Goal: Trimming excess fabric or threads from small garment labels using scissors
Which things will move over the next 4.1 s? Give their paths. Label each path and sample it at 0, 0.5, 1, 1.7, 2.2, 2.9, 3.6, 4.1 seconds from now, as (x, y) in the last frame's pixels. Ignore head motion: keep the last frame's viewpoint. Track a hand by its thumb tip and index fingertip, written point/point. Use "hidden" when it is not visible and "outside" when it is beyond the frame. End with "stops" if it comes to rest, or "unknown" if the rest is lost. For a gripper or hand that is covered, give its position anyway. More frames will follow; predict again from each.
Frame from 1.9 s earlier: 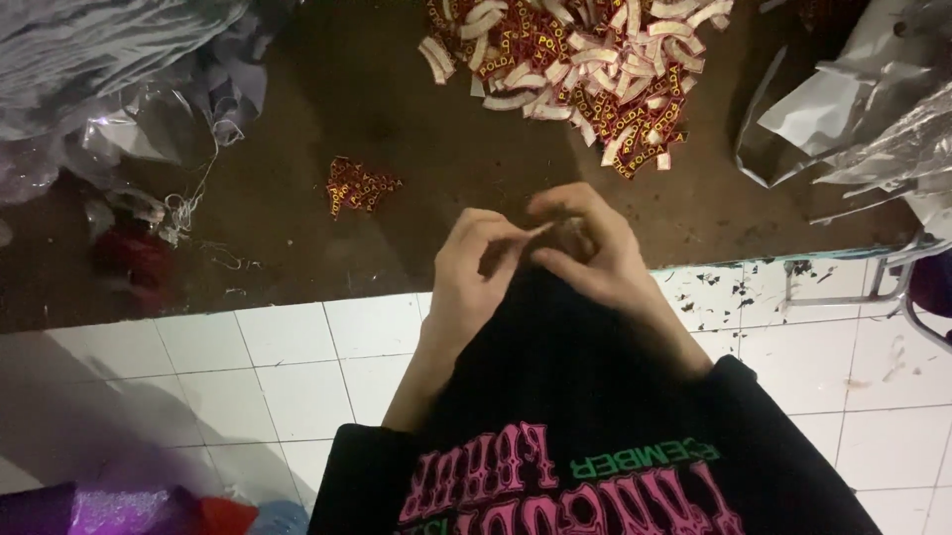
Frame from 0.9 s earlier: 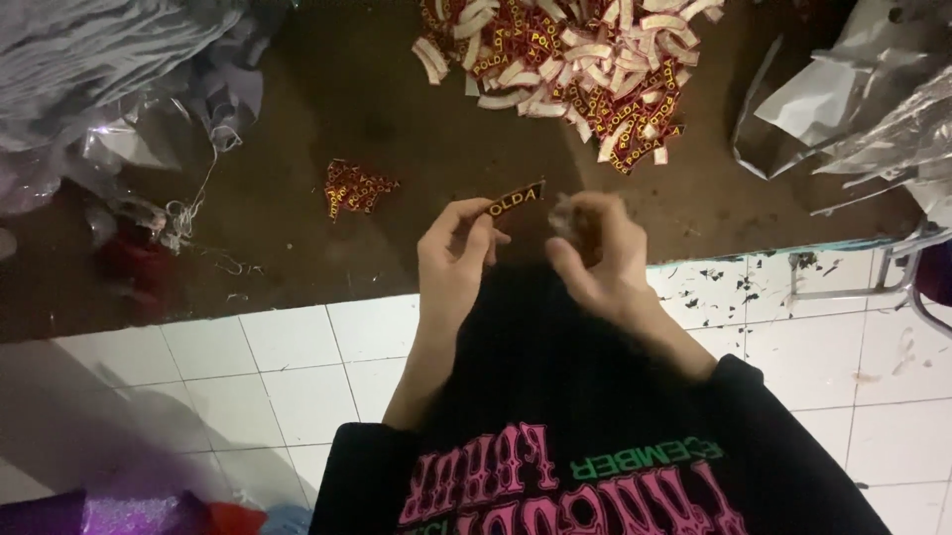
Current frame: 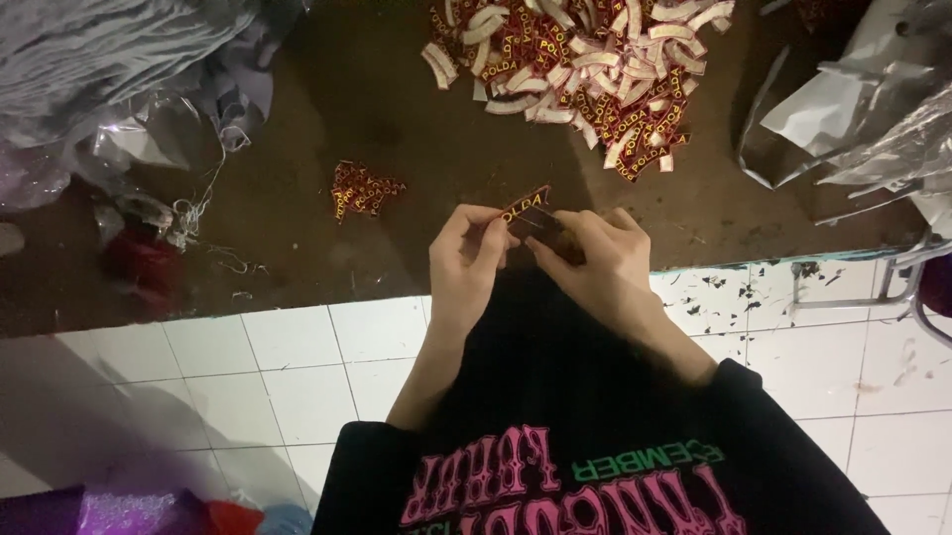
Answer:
small metal thread snips: (544, 226) (532, 237) (532, 232) (538, 229) (599, 185) (591, 199) (584, 238) (555, 227)
red and gold POLDA label: (522, 205) (511, 218) (517, 209) (522, 206) (527, 209) (521, 216) (529, 243) (395, 188)
left hand: (503, 222)/(511, 224) (503, 226)/(511, 231) (500, 221)/(509, 224) (497, 219)/(508, 220) (504, 223)/(513, 217) (510, 227)/(505, 213) (515, 255)/(518, 254) (397, 196)/(389, 191)
right hand: (531, 247)/(550, 222) (518, 251)/(521, 239) (525, 244)/(527, 228) (531, 247)/(542, 224) (557, 211)/(554, 187) (547, 210)/(555, 225) (539, 244)/(534, 236) (551, 239)/(563, 230)

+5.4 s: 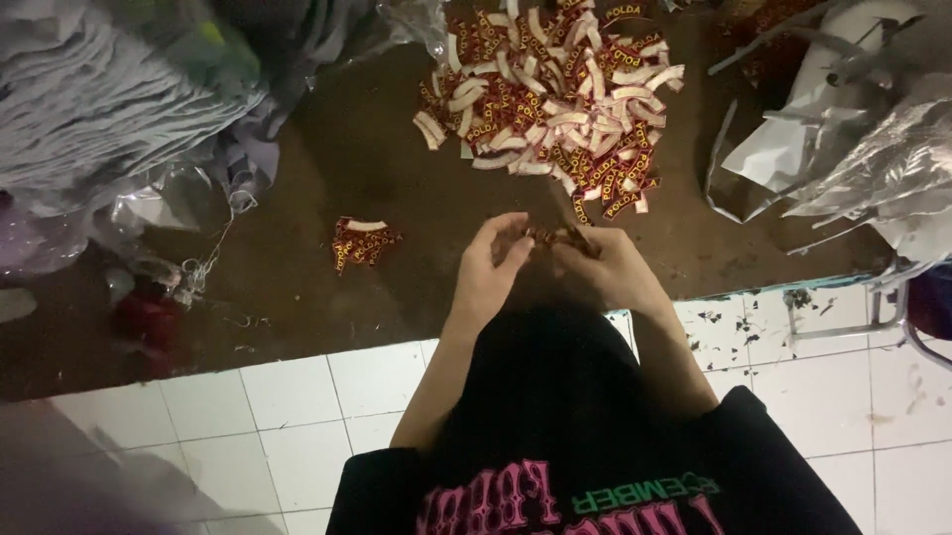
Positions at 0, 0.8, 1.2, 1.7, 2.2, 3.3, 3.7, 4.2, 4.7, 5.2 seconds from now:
small metal thread snips: (577, 238) (543, 263) (542, 268) (537, 266) (533, 268) (563, 249) (557, 253) (530, 271) (523, 265) (516, 274)
red and gold POLDA label: (544, 236) (534, 240) (534, 241) (523, 238) (523, 237) (507, 262) (499, 266) (482, 252) stops
left hand: (535, 241)/(527, 218) (507, 251)/(511, 248) (505, 256)/(515, 261) (494, 256)/(512, 258) (488, 257)/(504, 257) (483, 270)/(492, 270) (473, 273)/(491, 273) (462, 264)/(479, 254) stops
right hand: (553, 259)/(553, 272) (539, 284)/(560, 255) (532, 283)/(552, 256) (530, 287)/(540, 259) (531, 285)/(537, 265) (544, 258)/(534, 252) (536, 266)/(528, 262) (506, 292)/(533, 263) (514, 285)/(521, 268) (503, 291)/(512, 270)

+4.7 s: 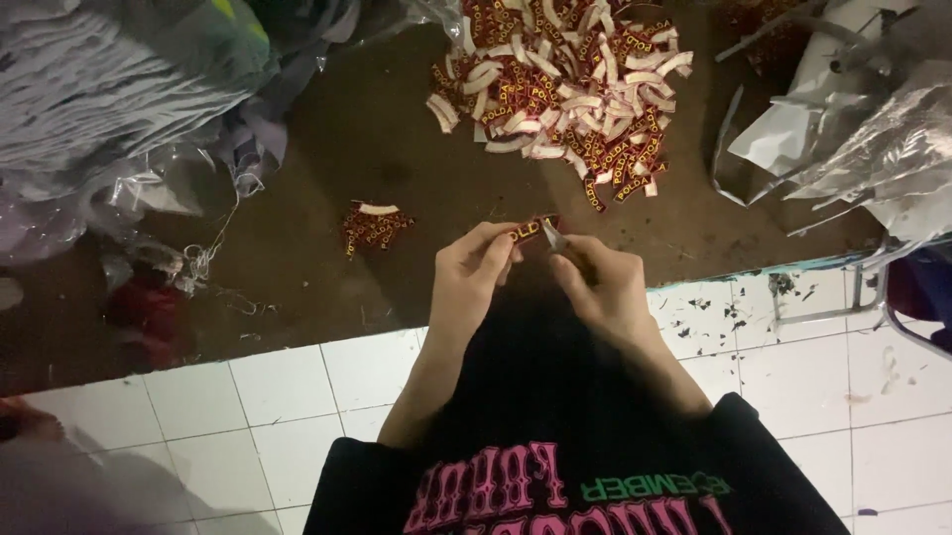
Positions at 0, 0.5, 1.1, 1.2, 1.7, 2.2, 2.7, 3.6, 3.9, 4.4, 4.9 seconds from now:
small metal thread snips: (561, 244) (556, 251) (545, 255) (535, 257) (603, 207) (544, 251) (573, 247) (561, 235) (582, 254) (539, 255) (569, 254)
red and gold POLDA label: (527, 229) (527, 233) (529, 226) (525, 226) (493, 231) (521, 233) (535, 244) (509, 227) (509, 227) (507, 245) (512, 234)
left hand: (508, 241)/(526, 231) (505, 242)/(522, 234) (520, 246)/(527, 237) (523, 251)/(525, 241) (483, 242)/(490, 237) (521, 250)/(523, 238) (523, 249)/(529, 244) (506, 242)/(515, 235) (505, 244)/(515, 239) (509, 252)/(517, 248) (508, 244)/(516, 243)
right hand: (553, 263)/(558, 246) (543, 268)/(552, 248) (537, 244)/(530, 226) (541, 244)/(529, 230) (581, 225)/(572, 239) (527, 243)/(526, 231) (548, 255)/(545, 252) (550, 253)/(555, 232) (547, 252)/(560, 228) (522, 248)/(531, 242) (543, 260)/(548, 236)

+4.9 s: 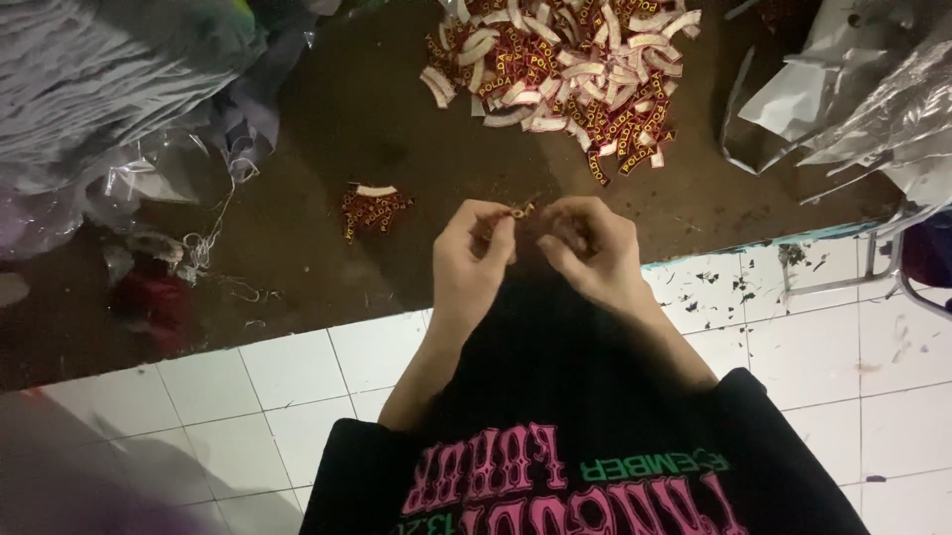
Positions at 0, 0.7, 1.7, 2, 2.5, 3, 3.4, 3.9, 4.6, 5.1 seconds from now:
small metal thread snips: (573, 232) (552, 231) (565, 270) (531, 221) (548, 213) (549, 236) (536, 235) (544, 230) (540, 232) (537, 235)
red and gold POLDA label: (513, 213) (510, 210) (491, 201) (489, 211) (501, 216) (510, 223) (511, 214) stops
left hand: (509, 223)/(517, 222) (503, 225)/(515, 221) (490, 208)/(492, 207) (489, 215)/(502, 209) (495, 225)/(508, 219) (511, 227)/(520, 226) (498, 223)/(511, 223) (498, 221)/(513, 221) (510, 221)/(518, 222) (506, 223)/(516, 225)
right hand: (546, 239)/(550, 214) (541, 241)/(547, 224) (531, 266)/(533, 268) (527, 240)/(540, 209) (540, 238)/(551, 203) (533, 242)/(538, 225) (535, 252)/(543, 229) stops

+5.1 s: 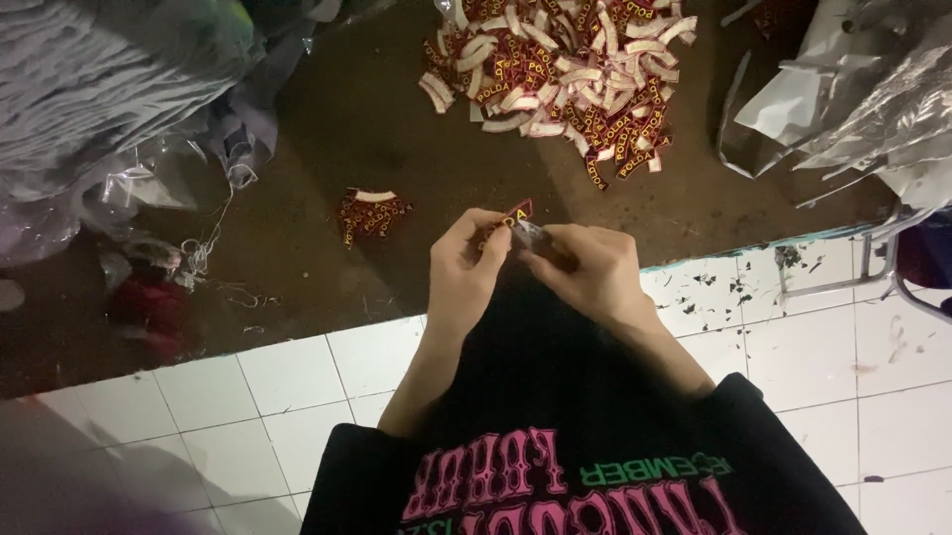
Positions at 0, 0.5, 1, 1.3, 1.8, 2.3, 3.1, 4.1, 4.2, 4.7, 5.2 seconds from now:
small metal thread snips: (535, 241) (548, 235) (586, 227) (584, 218) (551, 236) (557, 231) (575, 218) (530, 232) stops
left hand: (504, 229)/(515, 232) (506, 230)/(518, 226) (514, 236)/(526, 230) (508, 231)/(513, 225) (521, 232)/(524, 224) (523, 241)/(526, 234) (512, 227)/(517, 217) (485, 221)/(508, 209) (486, 222)/(510, 209) (490, 221)/(498, 215) (490, 220)/(499, 229)
right hand: (529, 259)/(539, 238) (537, 254)/(550, 232) (560, 239)/(569, 208) (557, 219)/(551, 217) (533, 234)/(532, 217) (533, 231)/(532, 222) (534, 227)/(551, 201) (518, 253)/(540, 225) (518, 254)/(538, 225) (516, 248)/(535, 221) (514, 257)/(528, 231)

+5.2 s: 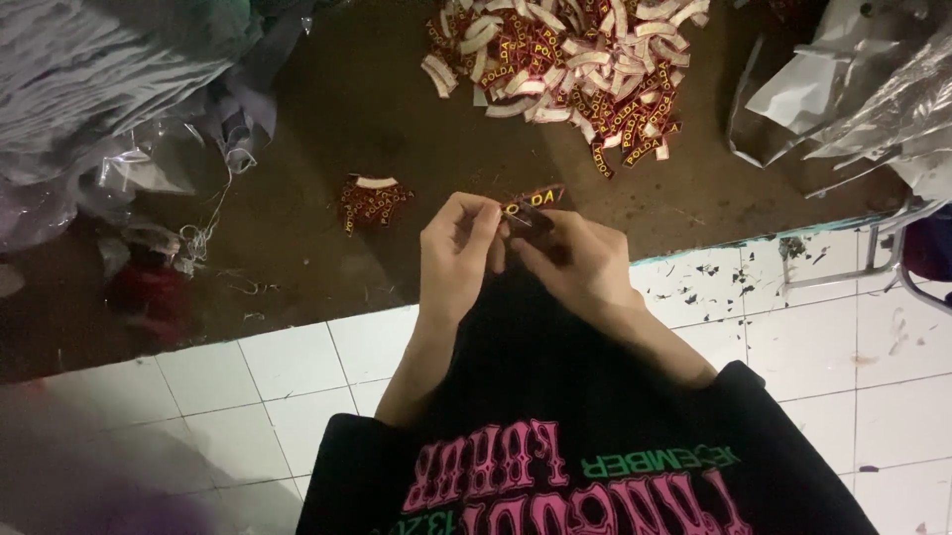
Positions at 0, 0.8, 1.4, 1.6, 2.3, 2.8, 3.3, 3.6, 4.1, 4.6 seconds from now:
small metal thread snips: (533, 224) (529, 224) (577, 206) (576, 211) (538, 225) stops
right hand: (519, 247)/(534, 220) (522, 242)/(527, 221) (548, 216)/(560, 185) (542, 217)/(564, 189) (527, 237)/(544, 212) (527, 239)/(534, 217) (529, 245)/(536, 219) (528, 242)/(539, 218) (527, 242)/(540, 215) (523, 245)/(527, 230)

